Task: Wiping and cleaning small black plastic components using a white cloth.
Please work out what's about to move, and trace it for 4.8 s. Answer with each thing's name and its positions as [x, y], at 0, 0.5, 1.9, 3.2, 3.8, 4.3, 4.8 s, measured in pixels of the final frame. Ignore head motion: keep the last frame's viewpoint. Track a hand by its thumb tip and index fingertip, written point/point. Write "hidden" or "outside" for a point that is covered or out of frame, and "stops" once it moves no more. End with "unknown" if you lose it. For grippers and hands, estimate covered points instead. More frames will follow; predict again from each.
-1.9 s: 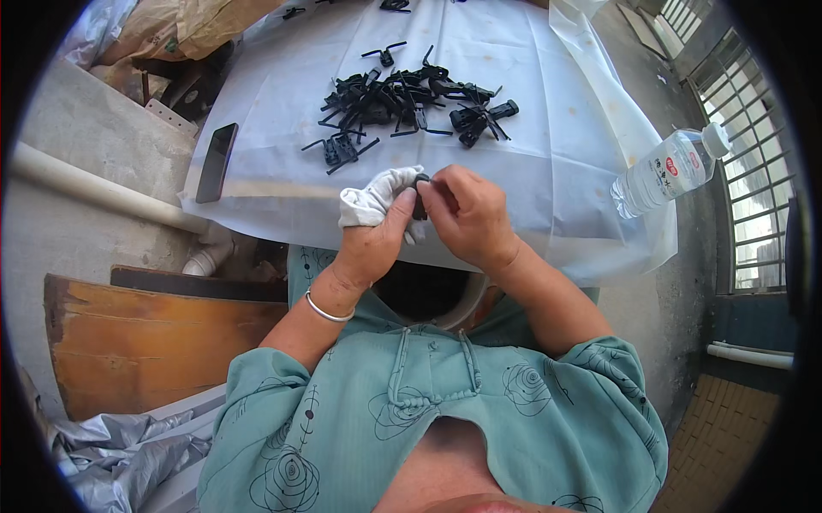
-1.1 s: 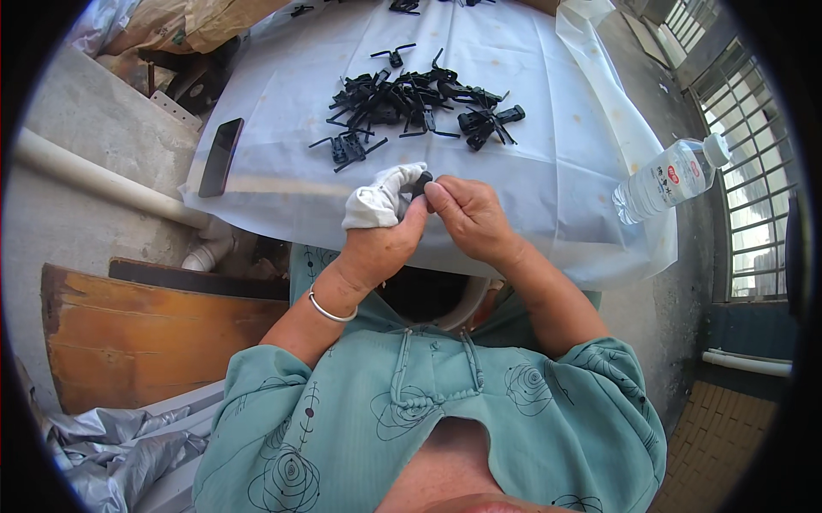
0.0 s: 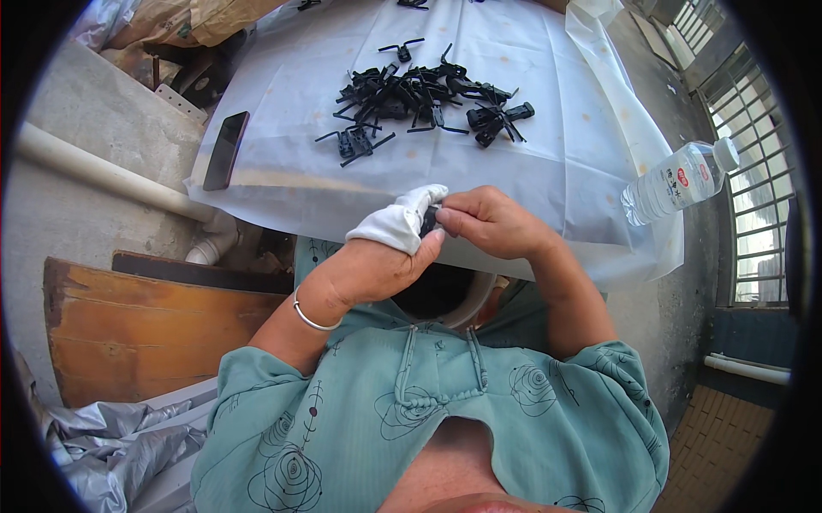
white cloth: [397, 222] [314, 138] [390, 193] [394, 206] [403, 227] [361, 167] [390, 176]
black plastic component: [360, 142] [359, 146] [435, 183] [420, 196] [437, 231] hidden hidden
black plastic component: [345, 146] [345, 146] [345, 146] [345, 146] [345, 146] [410, 161] [438, 174]
left hand: [439, 230]/[439, 194] [338, 145]/[352, 132] [434, 199]/[433, 176] [425, 206]/[430, 183] [437, 231]/[439, 200] [391, 161]/[405, 139] [435, 184]/[435, 155]
right hand: [444, 205]/[451, 218] [445, 185]/[465, 200] [438, 184]/[450, 199] [430, 193]/[439, 206] [453, 219]/[468, 232] [449, 167]/[456, 171] [436, 202]/[447, 195]

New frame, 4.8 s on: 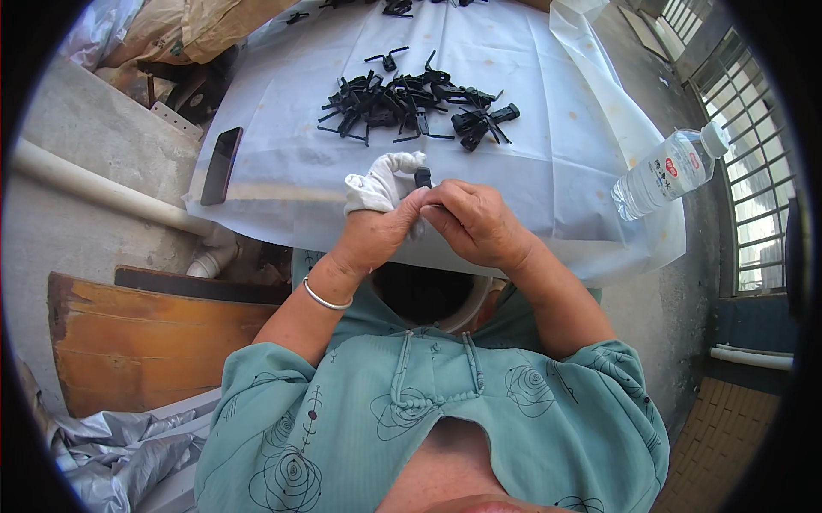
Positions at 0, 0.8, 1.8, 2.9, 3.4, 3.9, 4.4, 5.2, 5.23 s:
white cloth: [379, 185] [385, 208] [395, 201] [378, 188] [382, 197] [372, 193] [391, 195] [384, 207] [383, 208]
black plastic component: [474, 136] [474, 136] [474, 136] [413, 174] [427, 185] [408, 183] [421, 193] [409, 196] [407, 197]
left hand: [424, 190]/[423, 162] [420, 203]/[423, 178] [424, 206]/[430, 181] [402, 169]/[411, 164] [430, 203]/[430, 181] [415, 196]/[413, 167] [427, 202]/[438, 179] [410, 208]/[417, 188] [410, 208]/[417, 188]
right hand: [424, 208]/[435, 201] [425, 193]/[430, 209] [428, 197]/[437, 206] [438, 202]/[447, 196] [438, 185]/[445, 200] [432, 197]/[434, 204] [429, 204]/[440, 208] [416, 202]/[425, 213] [415, 203]/[424, 214]

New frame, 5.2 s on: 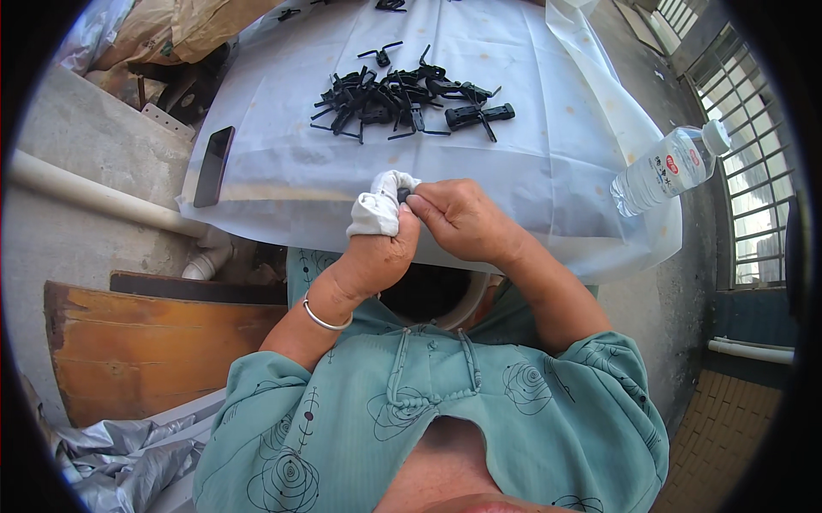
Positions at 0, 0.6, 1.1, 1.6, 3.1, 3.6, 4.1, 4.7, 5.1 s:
white cloth: [379, 206] [378, 193] [373, 182] [342, 168] [370, 190] [372, 203] [378, 190] [381, 205] [367, 184]
black plastic component: [460, 121] [463, 124] [436, 143] [396, 170] [415, 181] [405, 189] [408, 185] [408, 194] hidden
black plastic component: [461, 114] [465, 117] [441, 138] [461, 126] [459, 141] [459, 141] [459, 141] [459, 141] [441, 153]
left hand: [406, 206]/[413, 185] [418, 196]/[418, 176] [416, 177]/[404, 143] [392, 151]/[382, 146] [417, 196]/[419, 175] [411, 197]/[408, 172] [411, 192]/[418, 166] [412, 207]/[415, 182] [413, 184]/[409, 163]
right hand: [411, 201]/[420, 212] [480, 125]/[486, 122] [441, 158]/[454, 135] [455, 140]/[463, 130] [429, 180]/[438, 196] [411, 185]/[413, 202] [429, 195]/[434, 193] [412, 198]/[423, 216] [449, 161]/[460, 161]

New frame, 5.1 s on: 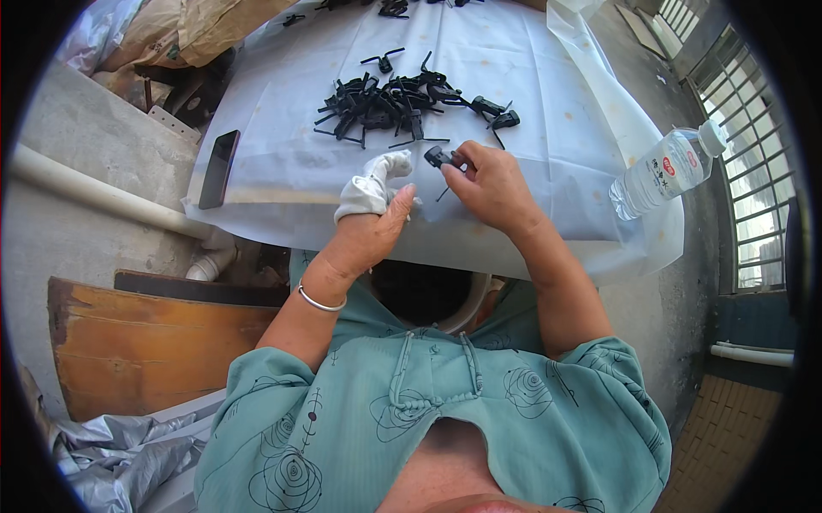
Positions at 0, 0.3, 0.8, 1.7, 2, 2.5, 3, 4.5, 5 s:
white cloth: [369, 189] [374, 184] [360, 181] [380, 202] [374, 203] [360, 193] [384, 196] [364, 194] [378, 190]
black plastic component: [441, 158] [426, 194] [410, 176] [425, 204] [416, 192] [392, 183] [415, 191] hidden hidden
black plastic component: [505, 121] [505, 121] [505, 121] [505, 121] [505, 121] [505, 121] [505, 121] [461, 133] [421, 175]
black plastic component: [487, 106] [487, 106] [487, 106] [487, 106] [487, 106] [487, 106] [487, 106] [454, 140] [438, 142]
left hand: [414, 188]/[410, 167] [418, 177]/[412, 167] [400, 177]/[390, 158] [424, 201]/[433, 184] [418, 205]/[420, 187] [407, 193]/[402, 166] [419, 203]/[429, 181] [401, 192]/[411, 188] [415, 180]/[420, 165]
right hand: [449, 166]/[460, 166] [431, 199]/[435, 191] [412, 235]/[413, 220] [427, 177]/[444, 177] [419, 196]/[427, 208] [426, 191]/[424, 202] [426, 196]/[432, 196] [479, 160]/[485, 159] [426, 196]/[440, 191]

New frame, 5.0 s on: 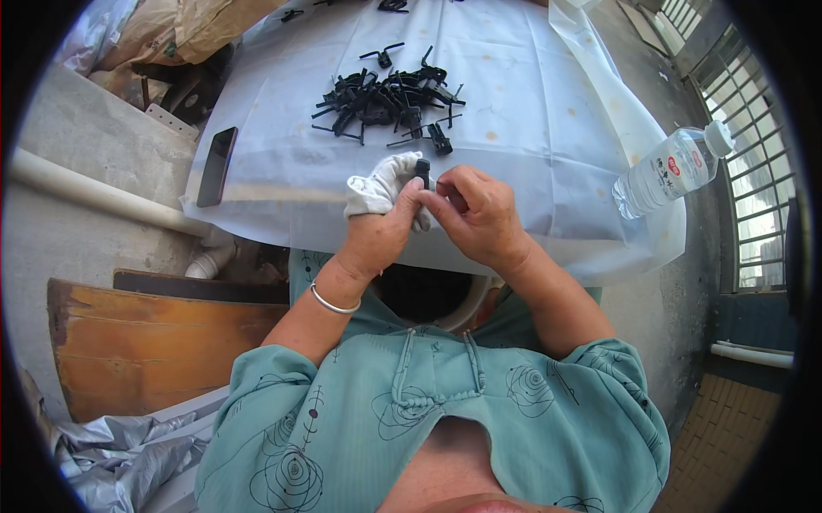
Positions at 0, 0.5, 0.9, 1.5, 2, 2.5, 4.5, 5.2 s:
white cloth: [378, 187] [387, 201] [363, 186] [381, 189] [368, 207] [358, 189] [364, 184] [368, 210]
black plastic component: [421, 173] [429, 183] [398, 173] [410, 184] [391, 192] hidden hidden hidden
black plastic component: [439, 139] [439, 139] [439, 139] [439, 139] [439, 139] [440, 159] [392, 173] [393, 196]
left hand: [415, 178]/[420, 162] [429, 197]/[428, 174] [412, 187]/[406, 158] [413, 197]/[426, 177] [398, 206]/[404, 182] [399, 184]/[412, 160] [401, 182]/[406, 159] [401, 209]/[404, 187]
right hand: [427, 194]/[441, 189] [432, 189]/[435, 203] [430, 190]/[434, 201] [429, 193]/[434, 191] [400, 197]/[408, 208] [443, 173]/[457, 158] [432, 195]/[433, 188] [401, 192]/[411, 204]

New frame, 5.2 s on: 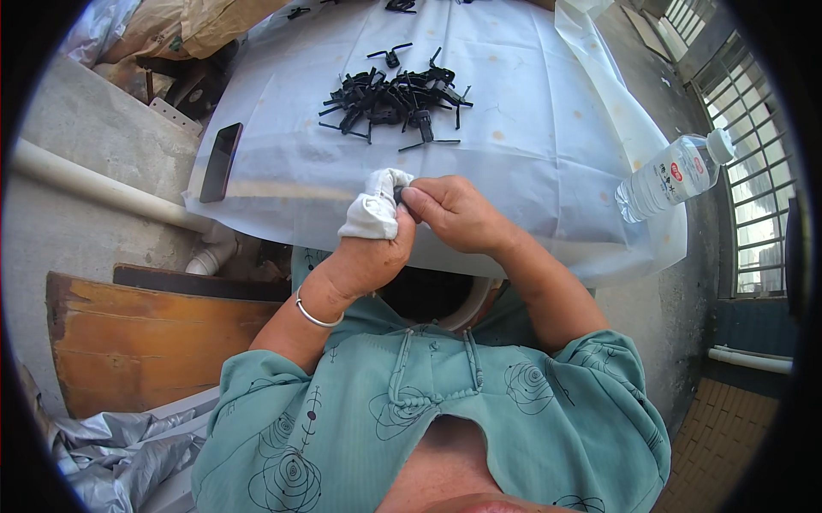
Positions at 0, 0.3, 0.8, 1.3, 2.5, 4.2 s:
white cloth: [374, 209] [353, 203] [356, 199] [370, 190] [374, 203] [349, 274]
black plastic component: [424, 127] [425, 128] [398, 171] [413, 176] [407, 190] hidden
left hand: [408, 208]/[411, 186] [398, 216]/[403, 199] [392, 205]/[399, 183] [410, 177]/[409, 160] [412, 194]/[411, 170] [355, 300]/[374, 289]
right hand: [408, 192]/[416, 204] [443, 146]/[450, 140] [431, 194]/[425, 187] [410, 207]/[424, 200] [416, 185]/[421, 202] [505, 93]/[511, 83]

